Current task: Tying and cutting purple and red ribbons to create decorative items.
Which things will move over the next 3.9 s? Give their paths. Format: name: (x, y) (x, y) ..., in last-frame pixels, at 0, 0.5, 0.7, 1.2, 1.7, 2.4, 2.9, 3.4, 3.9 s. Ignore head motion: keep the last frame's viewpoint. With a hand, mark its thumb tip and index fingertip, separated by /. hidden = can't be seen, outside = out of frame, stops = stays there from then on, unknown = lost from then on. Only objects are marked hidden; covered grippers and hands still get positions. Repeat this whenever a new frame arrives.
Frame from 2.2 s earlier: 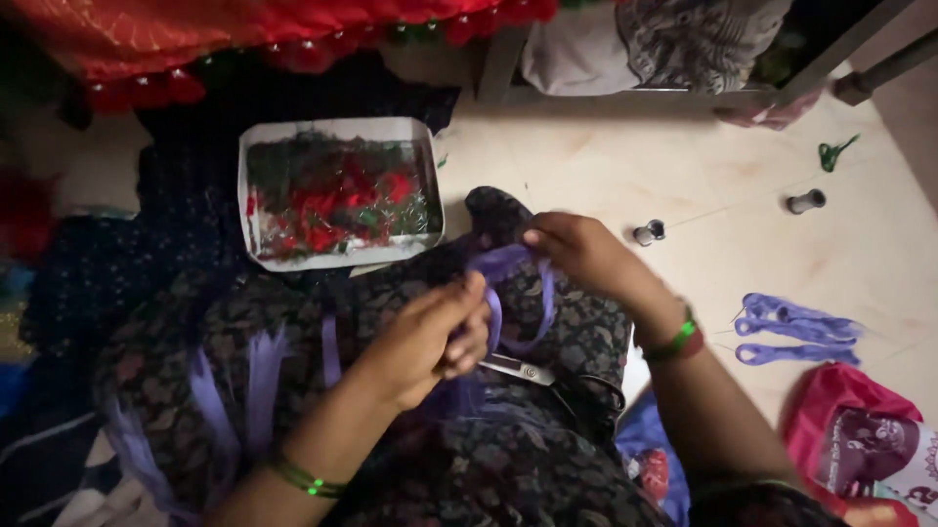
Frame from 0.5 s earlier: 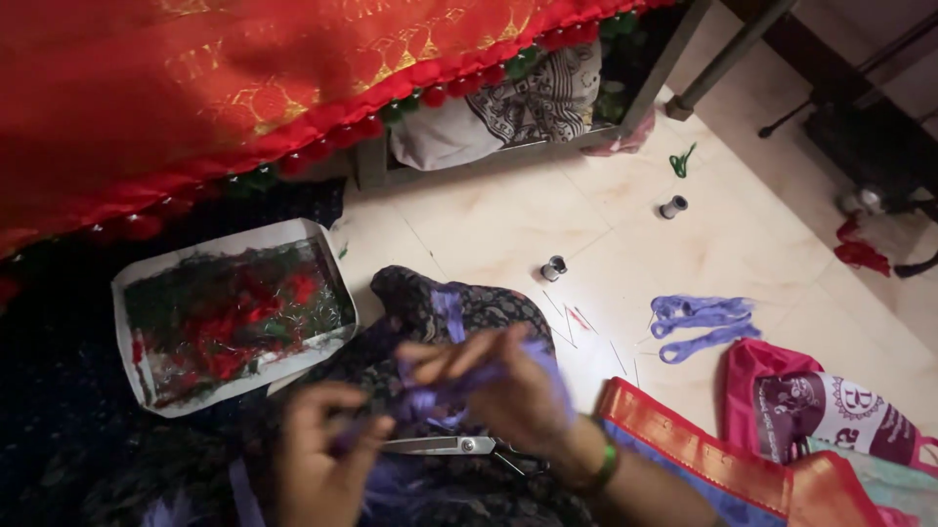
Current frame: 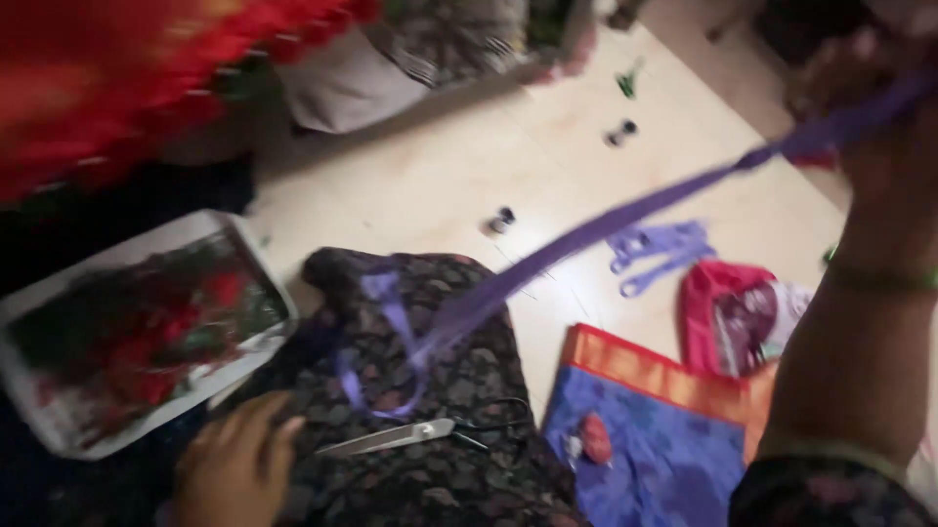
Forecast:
tangled purple thread bundle: (711, 191) (807, 123) (700, 151) (681, 174) stops
smooth purple thread strand: (399, 344) (399, 344) (399, 344) (399, 344) (398, 349) (337, 389) (263, 442) (247, 458) (255, 452)
left hand: (295, 425)/(283, 398) (248, 437)/(231, 421) (224, 459)/(207, 441) (232, 452)/(215, 434) (401, 449)/(373, 387) (209, 437)/(219, 434) (388, 416)/(370, 367) (402, 425)/(398, 415) (380, 413)/(373, 414)

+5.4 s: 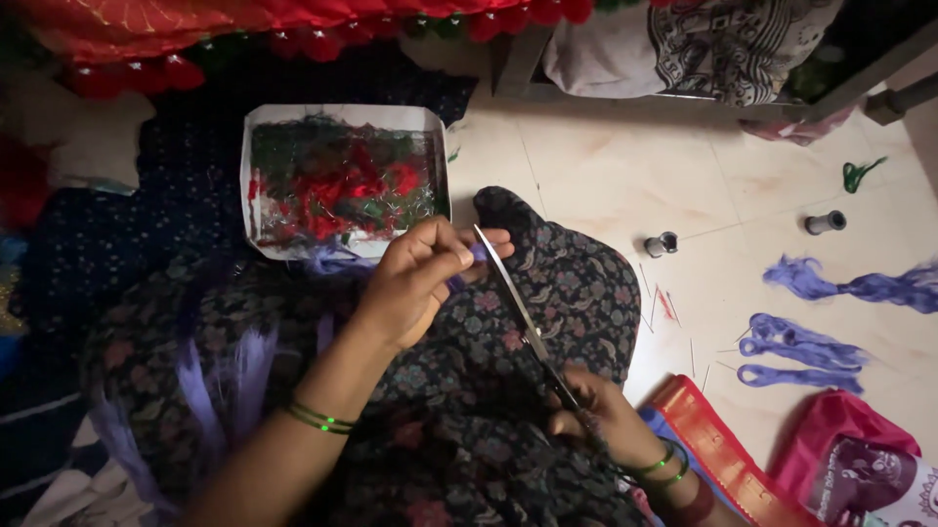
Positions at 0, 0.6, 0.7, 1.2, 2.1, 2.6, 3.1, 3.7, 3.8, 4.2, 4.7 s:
smooth purple thread strand: (384, 269) (421, 232) (437, 240) (446, 253) (415, 258) (364, 255) (363, 271) (364, 273) (358, 271) (364, 265) (352, 262)
thin sewing needle: hidden (724, 334) (717, 334) (692, 333) hidden hidden hidden (565, 255) (518, 260) hidden hidden
left hand: (462, 253)/(457, 256) (450, 227)/(438, 224) (458, 235)/(450, 230) (486, 269)/(483, 261) (502, 297)/(495, 293) (477, 314)/(475, 315) (473, 336)/(477, 336) (485, 297)/(486, 284) (488, 300)/(489, 287) (483, 297)/(489, 286) (477, 295)/(483, 288)
right hand: (547, 427)/(557, 410) (647, 379)/(640, 350) (691, 346)/(696, 330) (686, 330)/(700, 337) (691, 327)/(696, 319) (533, 316)/(514, 284) (501, 339)/(497, 326) (547, 296)/(540, 263) (544, 295)/(533, 271) (507, 315)/(501, 296) (498, 312)/(495, 306)

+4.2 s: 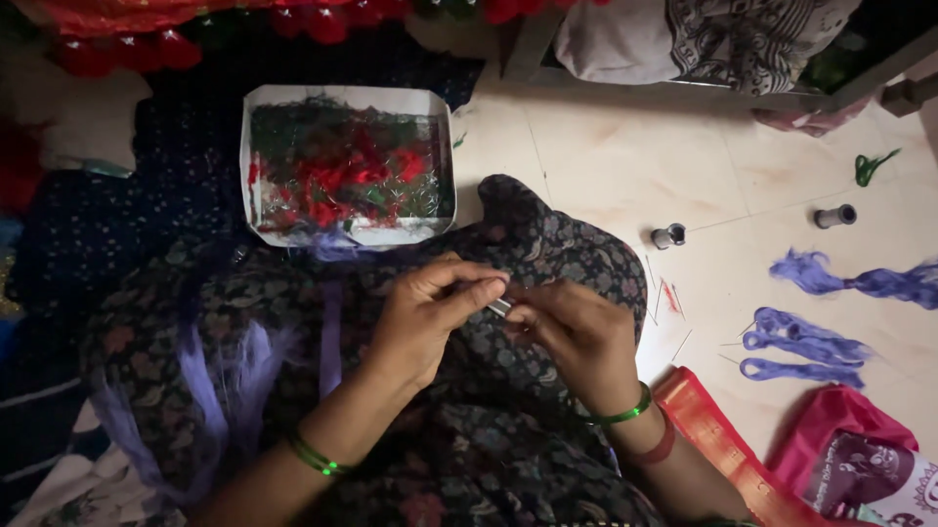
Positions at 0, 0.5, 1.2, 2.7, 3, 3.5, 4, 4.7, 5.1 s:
smooth purple thread strand: (374, 255) (362, 251) (366, 252) (492, 307) (492, 309) (553, 278) (497, 265) (423, 259) (445, 258)
left hand: (496, 291)/(501, 280) (490, 288)/(496, 282) (495, 297)/(497, 289) (506, 326)/(506, 319) (498, 322)/(498, 315) (503, 334)/(505, 322) (505, 293)/(510, 281) (470, 305)/(463, 294) (450, 290)/(454, 281)
right hand: (520, 309)/(515, 290) (512, 306)/(508, 300) (507, 311)/(504, 306) (533, 289)/(527, 291) (522, 304)/(515, 273) (648, 233)/(646, 236) (588, 240)/(588, 204) (503, 287)/(502, 289) (469, 292)/(478, 294)

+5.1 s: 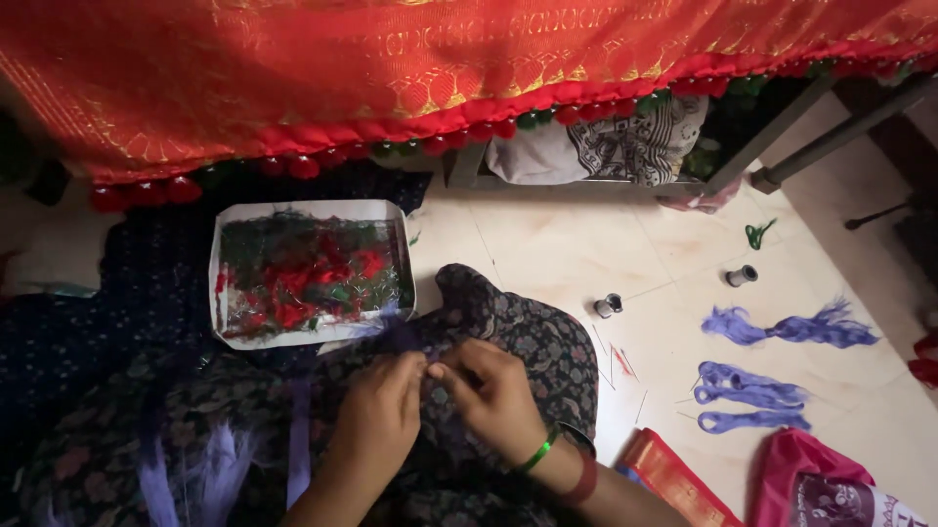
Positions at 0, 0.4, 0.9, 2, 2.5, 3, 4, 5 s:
smooth purple thread strand: (410, 343) (371, 368) (470, 347) (463, 336) (452, 348) (503, 345) (838, 360) hidden
thin sewing needle: hidden hidden (386, 366) (347, 364) (430, 374) hidden hidden hidden
left hand: (417, 372)/(420, 364) (327, 308)/(321, 289) (370, 355)/(360, 342) (349, 354)/(342, 335) (403, 345)/(395, 347) (492, 364)/(484, 372) (443, 361)/(431, 355) (138, 380)/(134, 367)
right hand: (434, 372)/(444, 373) (423, 447)/(428, 447) (594, 346)/(595, 344) (605, 324)/(604, 341) (561, 321)/(564, 297) (528, 388)/(525, 378) outside (659, 329)/(648, 321)

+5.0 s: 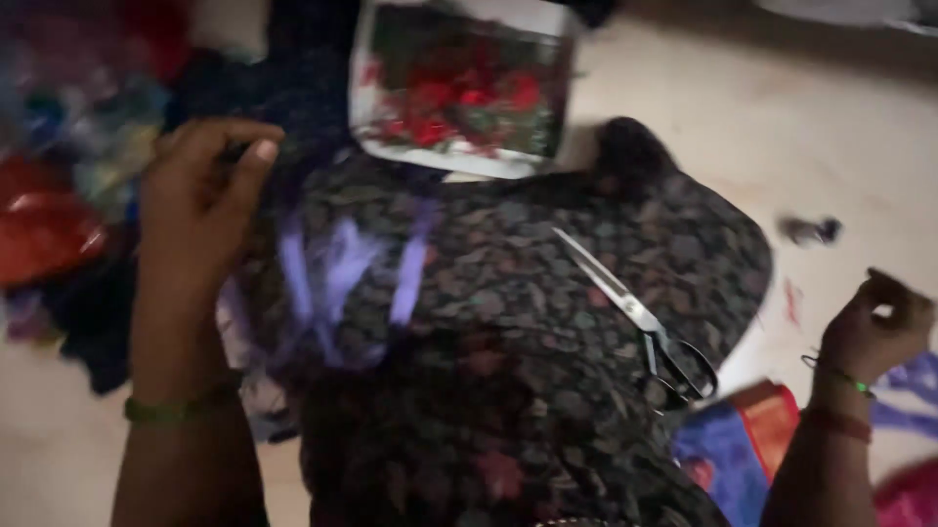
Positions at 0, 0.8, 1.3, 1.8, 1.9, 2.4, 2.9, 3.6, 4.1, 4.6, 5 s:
smooth purple thread strand: (410, 278) (341, 260) (465, 254) (556, 223) (628, 239) (646, 268) (638, 259) (603, 294) (592, 293) (583, 288) (584, 307)
teal toothbrush: hidden hidden hidden hidden hidden hidden (653, 386) (767, 323) (784, 324) (752, 356) (785, 334)
left hand: (270, 148)/(269, 133) (373, 292)/(371, 259) (355, 243)/(360, 244) (427, 239)/(421, 232) (499, 257)/(494, 250) (561, 274)/(552, 271) (554, 272)/(548, 272) (538, 305)/(534, 304) (517, 297)/(514, 294) (508, 288)/(505, 284) (516, 299)/(515, 295)
right hand: (878, 302)/(867, 286) (389, 305)/(382, 293) (574, 277)/(565, 271) (760, 229)/(747, 228) (830, 225)/(815, 224) (709, 322)/(723, 300) (701, 308)/(712, 301) (747, 283)/(764, 253) (773, 283)/(789, 280) (725, 306)/(740, 280) (784, 296)/(807, 289)

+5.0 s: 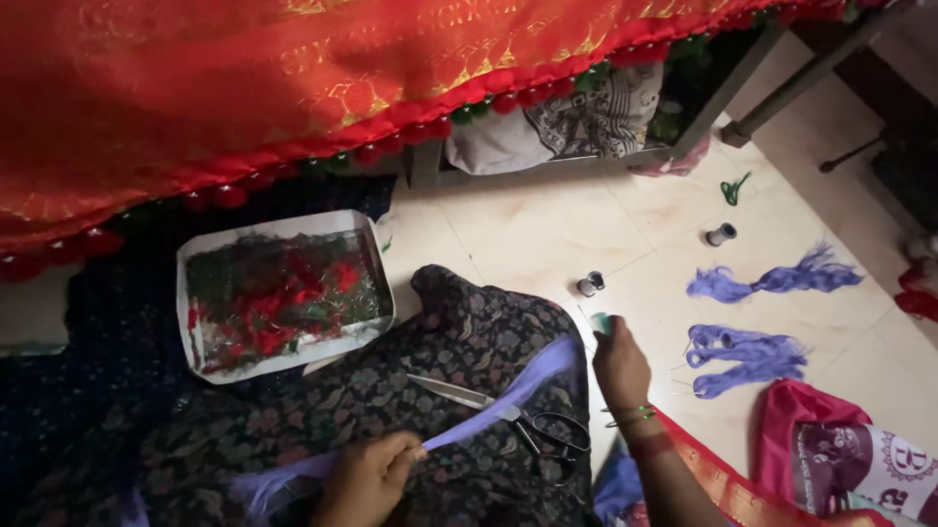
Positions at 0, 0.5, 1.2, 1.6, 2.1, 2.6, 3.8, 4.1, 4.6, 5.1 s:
large steel scissors with black handles: (504, 408) (504, 408) (504, 408) (504, 408) (504, 408) (504, 408) (504, 408) (504, 408) (545, 399) (468, 381)
smooth purple thread strand: (472, 425) (462, 420) (423, 395) (301, 446) (208, 326) (207, 425) (251, 425) (244, 429) (232, 433) (213, 431)
teal toothbrush: (616, 360) (614, 408) hidden hidden hidden hidden (587, 457) hidden hidden hidden
left hand: (416, 451)/(415, 448) (406, 446)/(401, 447) (403, 373)/(391, 368) (245, 398)/(242, 388) (87, 332)/(72, 330) (28, 450)/outside (391, 364)/(387, 359) (397, 353)/(389, 350) (378, 337)/(371, 332) (360, 303)/(365, 299)
right hand: (598, 335)/(606, 322) (593, 371)/(605, 362) (444, 371)/(429, 332) (371, 386)/(340, 354) (364, 331)/(365, 348) (375, 348)/(372, 355) (497, 359)/(499, 354) (558, 450)/(545, 422) (594, 443)/(580, 413) (519, 458)/(520, 439)

